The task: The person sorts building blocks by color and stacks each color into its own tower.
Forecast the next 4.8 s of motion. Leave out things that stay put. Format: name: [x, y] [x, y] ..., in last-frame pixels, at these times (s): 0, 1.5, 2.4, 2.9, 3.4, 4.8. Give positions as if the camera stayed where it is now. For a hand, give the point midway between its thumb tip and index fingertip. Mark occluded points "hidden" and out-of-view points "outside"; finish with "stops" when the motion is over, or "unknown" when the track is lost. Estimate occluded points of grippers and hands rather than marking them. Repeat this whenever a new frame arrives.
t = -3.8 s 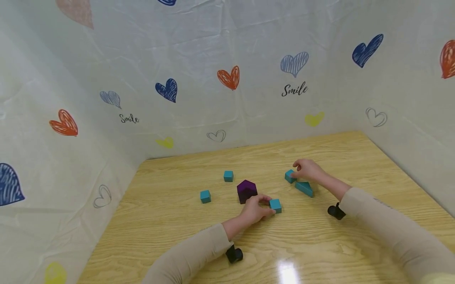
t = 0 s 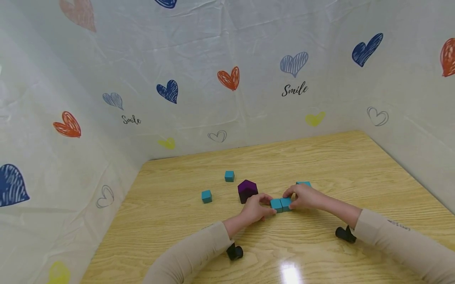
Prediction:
teal cube block: [230, 176] [230, 176] [231, 177] [230, 176] [228, 164] [271, 178]
left hand: [274, 207] [224, 168] [228, 177] [227, 176] [225, 164] [268, 178]

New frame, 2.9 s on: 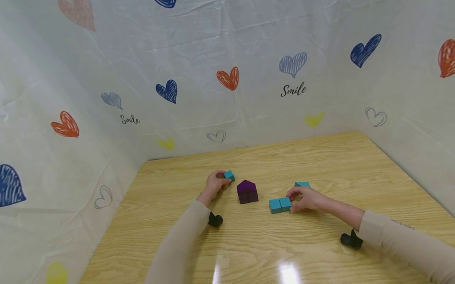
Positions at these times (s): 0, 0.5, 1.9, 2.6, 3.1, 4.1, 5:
teal cube block: [229, 176] [227, 164] [270, 178] [283, 195] [285, 198] stops
left hand: [227, 177] [224, 164] [268, 178] [282, 195] [284, 199] [281, 199] [272, 195]

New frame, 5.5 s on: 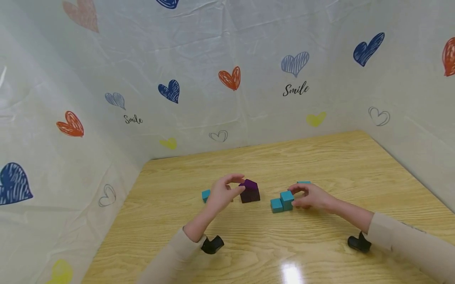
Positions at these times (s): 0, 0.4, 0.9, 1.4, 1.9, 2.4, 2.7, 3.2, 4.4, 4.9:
teal cube block: [206, 196] [206, 196] [206, 196] [207, 195] [208, 195] [210, 196] [218, 196] [236, 197] [269, 197] [274, 199]
left hand: [243, 184] [216, 180] [205, 191] [204, 197] [205, 197] [206, 197] [214, 195] [233, 198] [269, 199] [274, 200]

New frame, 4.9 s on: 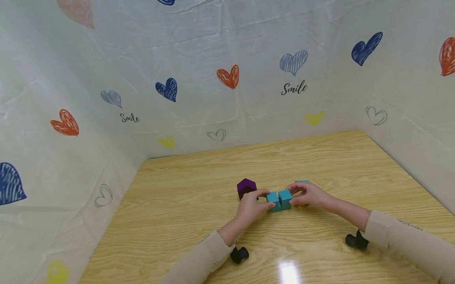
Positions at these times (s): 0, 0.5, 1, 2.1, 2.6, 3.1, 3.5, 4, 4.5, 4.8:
teal triangular block: [303, 182] [303, 182] [303, 182] [303, 182] [302, 189] [302, 191] [300, 189] [292, 181] [281, 189] [278, 192]
right hand: [287, 197] [287, 197] [287, 198] [307, 182] [302, 189] [302, 193] [301, 191] [294, 182] [282, 190] [278, 194]

